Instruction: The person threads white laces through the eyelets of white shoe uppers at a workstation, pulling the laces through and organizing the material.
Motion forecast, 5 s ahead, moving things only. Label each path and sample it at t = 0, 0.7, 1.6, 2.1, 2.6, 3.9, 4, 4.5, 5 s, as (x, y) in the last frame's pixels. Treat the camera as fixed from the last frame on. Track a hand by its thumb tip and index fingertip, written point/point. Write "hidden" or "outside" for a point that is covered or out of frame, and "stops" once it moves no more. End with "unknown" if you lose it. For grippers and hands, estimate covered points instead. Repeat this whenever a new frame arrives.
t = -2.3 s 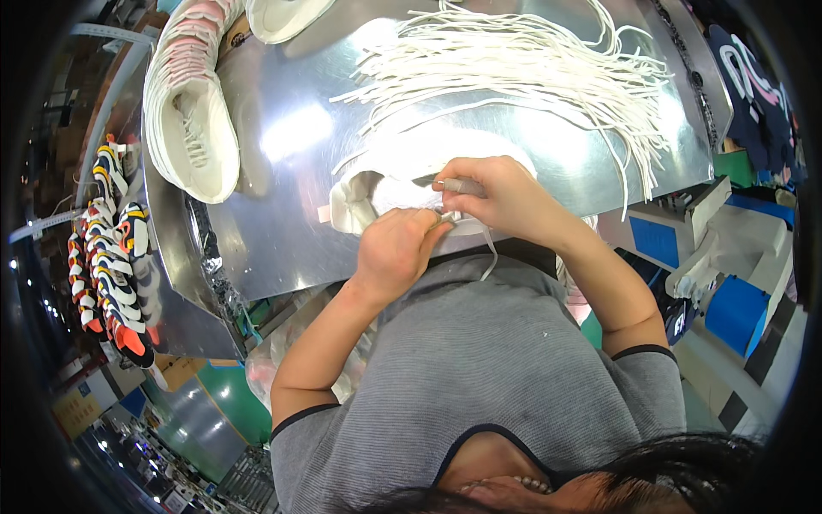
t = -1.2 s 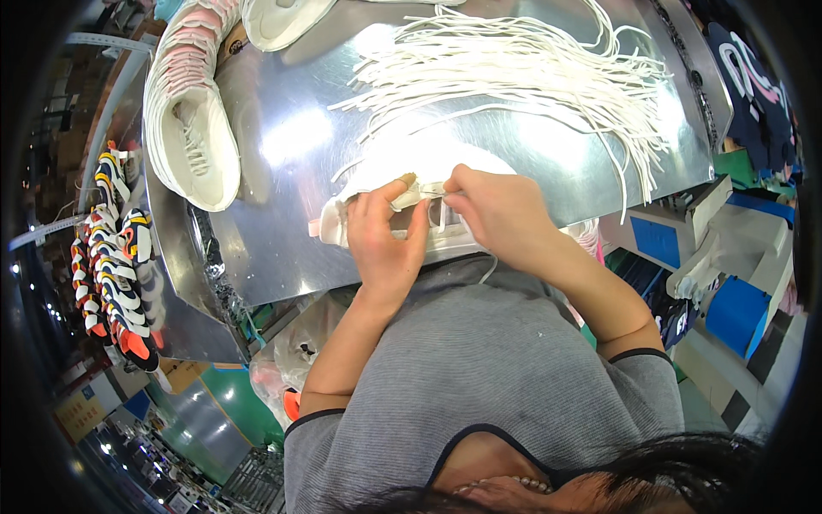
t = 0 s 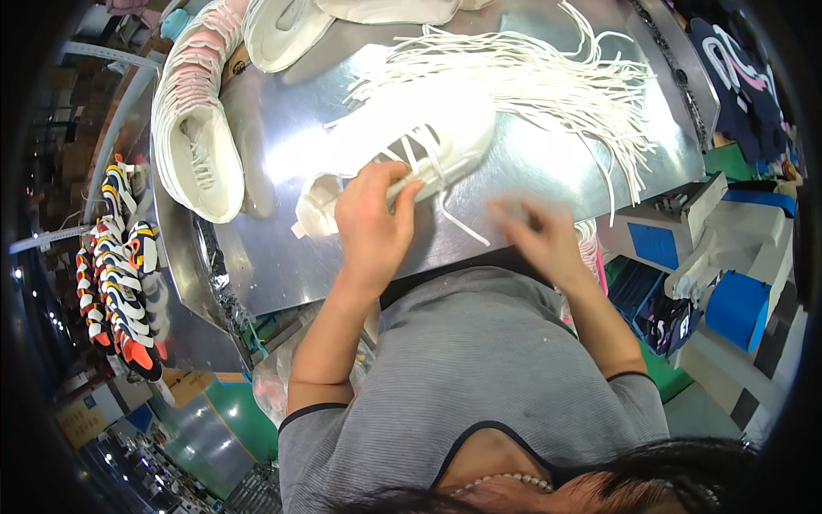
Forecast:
white shoe upper: (398, 154) (407, 171) (414, 174) (404, 185) (402, 191) (403, 201) (405, 205) (408, 214) (412, 209)
white shoelace: (430, 161) (432, 173) (441, 181) (446, 222) (432, 215) (429, 209) (431, 218) stops
lacing hook tool: (514, 211) (458, 150) (470, 203) (485, 196) (446, 181) (438, 189) (432, 198) (470, 181) (462, 197)
left hand: (415, 186)/(403, 177) (428, 199)/(422, 181) (440, 207)/(424, 201) (424, 229)/(423, 226) (422, 232)/(424, 227) (415, 202)/(395, 177) (415, 208)/(396, 182) (408, 214)/(392, 182) (417, 223)/(399, 179)
right hand: (485, 233)/(486, 224) (439, 161)/(442, 149) (465, 207)/(474, 204) (483, 203)/(465, 183) (429, 188)/(427, 175) (439, 197)/(448, 192) (440, 202)/(449, 196) (455, 195)/(455, 182) (448, 204)/(443, 189)

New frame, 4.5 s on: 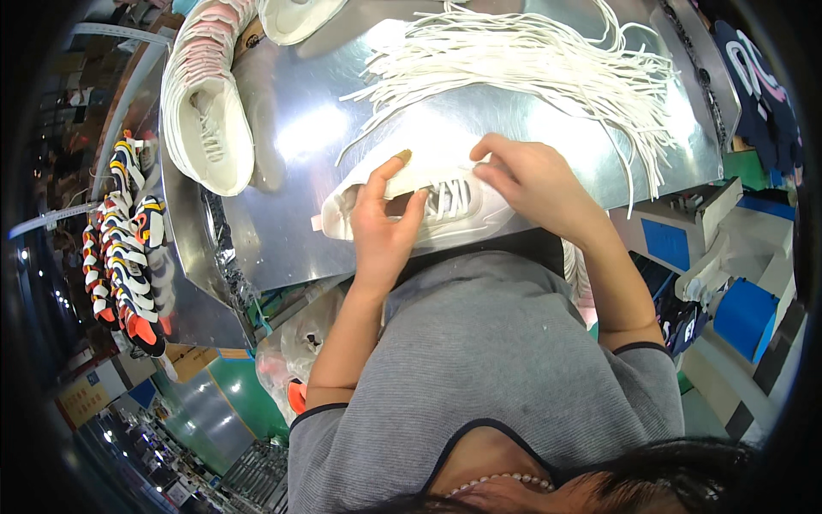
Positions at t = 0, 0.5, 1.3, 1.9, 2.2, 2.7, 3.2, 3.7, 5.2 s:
white shoe upper: (421, 193) (426, 188) (435, 176) (427, 195) (417, 194) (421, 186) (425, 181) (429, 198) (417, 179)
white shoelace: (447, 197) (449, 195) (451, 179) (444, 202) (430, 194) (432, 186) (435, 184) (450, 200) (437, 182)
lacing hook tool: (488, 162) (479, 177) hidden hidden (469, 231) (460, 222) (445, 219) (472, 170) (488, 161)
left hand: (422, 193)/(406, 159) (431, 202)/(414, 156) (431, 202)/(424, 168) (434, 233)/(420, 209) (423, 227)/(409, 214) (432, 223)/(419, 213) (432, 225)/(427, 212) (437, 246)/(437, 229) (383, 250)/(370, 220)
right hand: (471, 175)/(472, 162) (464, 184)/(460, 168) (462, 209)/(454, 197) (466, 235)/(441, 216) (464, 241)/(465, 220) (461, 232)/(466, 223) (451, 226)/(460, 223) (463, 172)/(469, 160) (472, 167)/(470, 160)

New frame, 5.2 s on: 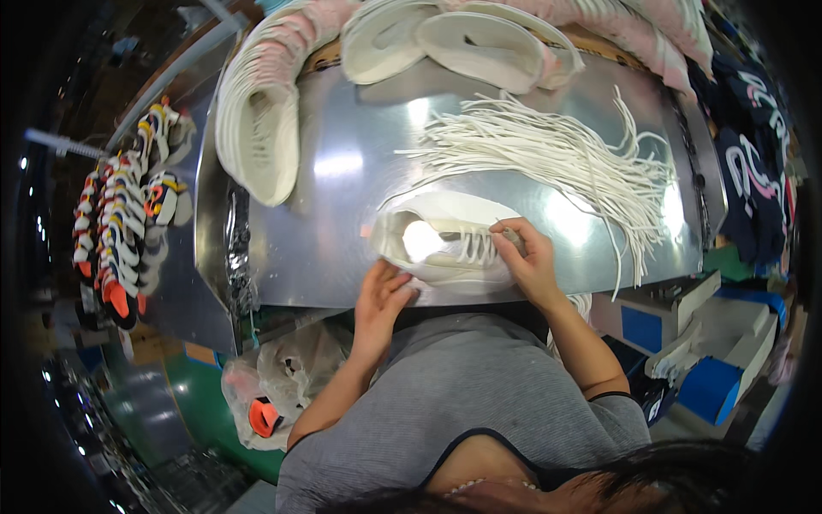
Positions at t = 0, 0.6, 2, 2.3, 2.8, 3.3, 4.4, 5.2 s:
white shoe upper: (447, 239) (250, 154) (266, 150) stops
white shoe upper: (482, 51) (482, 51) (428, 206) (415, 204) (427, 207) (429, 212) (429, 228) (395, 138)
white shoelace: (471, 245) hidden (262, 151) stops
white shoelace: hidden hidden (487, 262) (472, 255) (488, 205) (468, 232) (477, 259) (439, 184)
lacing hook tool: (509, 236) hidden hidden hidden (503, 192) (494, 231) (528, 207) (490, 267)
left hand: (401, 293)/(393, 265) (285, 124)/(265, 119) (421, 219)/(416, 206) (393, 209)/(382, 192) (440, 186)/(459, 204) (448, 212)/(459, 208) (444, 225)/(455, 233) (403, 178)/(399, 159)
right hand: (495, 239)/(494, 233) (419, 206)/(417, 194) (479, 230)/(475, 228) (455, 214)/(454, 218) (485, 192)/(480, 193) (472, 231)/(472, 232) (505, 218)/(512, 201) (476, 273)/(482, 271)

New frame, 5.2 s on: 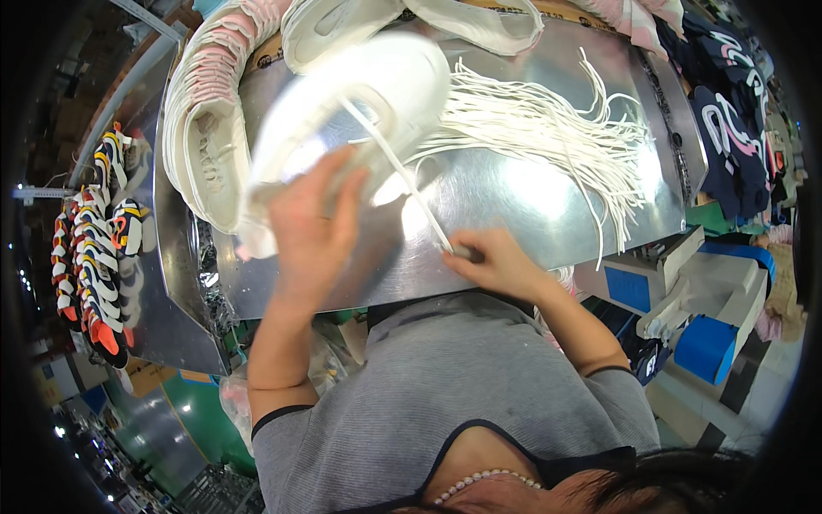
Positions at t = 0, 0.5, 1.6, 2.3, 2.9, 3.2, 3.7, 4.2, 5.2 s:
white shoe upper: (347, 128) (413, 201) (422, 208) (422, 218) (418, 228) (423, 230) (430, 208) (414, 224) (428, 232)
white shoelace: (401, 171) (455, 254) (445, 203) (448, 214) (456, 230) (460, 216) (468, 250) (458, 268) (466, 270)
lacing hook tool: (465, 252) (508, 243) (470, 226) (466, 221) (497, 206) (512, 198) (538, 184) (510, 197) (520, 210)
left hand: (358, 176)/(351, 155) (423, 228)/(414, 214) (437, 213)/(430, 209) (437, 238)/(435, 214) (447, 251)/(449, 219) (448, 261)/(470, 226) (450, 235)/(451, 227) (459, 233)/(457, 242) (435, 235)/(436, 224)
right hand: (451, 260)/(457, 257) (482, 252)/(485, 245) (467, 232)/(472, 228) (460, 226)/(474, 212) (470, 237)/(481, 222) (466, 233)/(475, 218) (500, 197)/(514, 172) (482, 209)/(489, 190) (493, 219)/(498, 204)

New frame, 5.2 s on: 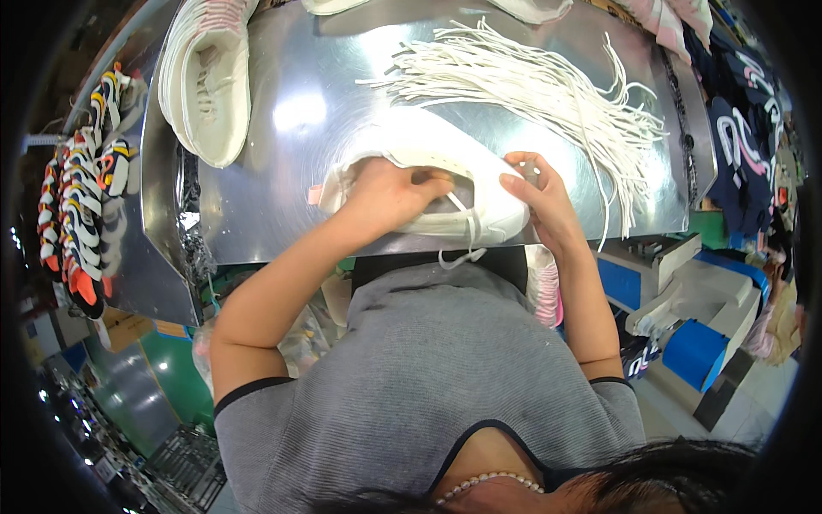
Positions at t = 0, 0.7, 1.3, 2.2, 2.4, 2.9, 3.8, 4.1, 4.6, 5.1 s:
white shoe upper: (430, 180) (435, 159) (466, 134) (438, 154) (454, 148) (429, 158) (433, 159) stops
white shoelace: (466, 229) (304, 159) (501, 183) (476, 162) (496, 169) (466, 165) (522, 151) (469, 180) (469, 182) (471, 194)
lacing hook tool: (530, 173) (534, 159) (553, 144) (613, 164) (551, 182) (503, 179) (580, 136) (500, 186) (491, 192) (503, 180)
left hand: (437, 186)/(439, 175) (167, 182)/(168, 182) (480, 185)/(485, 178) (426, 182)/(427, 176) (464, 172)/(468, 160) (408, 173)/(407, 156) (455, 153)/(449, 174) (448, 159)/(444, 178) (457, 173)/(452, 174) (459, 173)/(454, 171)
right hand: (501, 177)/(507, 165) (504, 154)/(520, 157) (518, 147)/(510, 120) (611, 173)/(605, 148) (530, 195)/(525, 167) (481, 173)/(475, 159) (546, 127)/(531, 119) (472, 180)/(465, 191) (471, 199)/(469, 202) (489, 179)/(493, 175)

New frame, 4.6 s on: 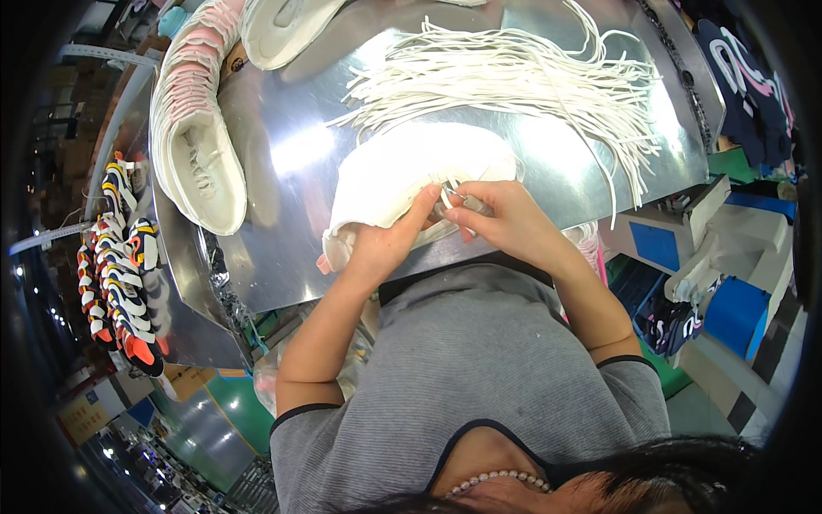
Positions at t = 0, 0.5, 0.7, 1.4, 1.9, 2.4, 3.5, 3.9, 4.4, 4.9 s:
white shoe upper: (414, 186) (411, 188) (415, 187) (416, 195) (409, 204) (418, 191) (421, 207) (424, 208) (416, 217) (424, 212)
white shoelace: (448, 197) (451, 210) (453, 208) (461, 209) (270, 229) (445, 198) (451, 235) (452, 221) (450, 227) (448, 230)
lacing hook tool: (473, 202) (478, 188) (454, 186) (462, 147) (456, 141) (475, 205) (460, 217) (465, 181) (470, 210) (443, 206)
left hand: (433, 192)/(433, 192) (434, 192)/(433, 188) (434, 193)/(435, 195) (433, 203)/(427, 187) (205, 298)/(210, 241) (431, 219)/(416, 206) (447, 248)/(433, 238) (450, 250)/(419, 195) (430, 219)/(406, 189) (436, 222)/(417, 192)
right hand: (452, 215)/(453, 216) (463, 192)/(467, 185) (461, 193)/(464, 186) (468, 157)/(461, 149) (463, 146)/(460, 134) (468, 208)/(469, 193) (454, 226)/(445, 214) (443, 184)/(436, 171) (461, 218)/(465, 204) (445, 216)/(450, 207)

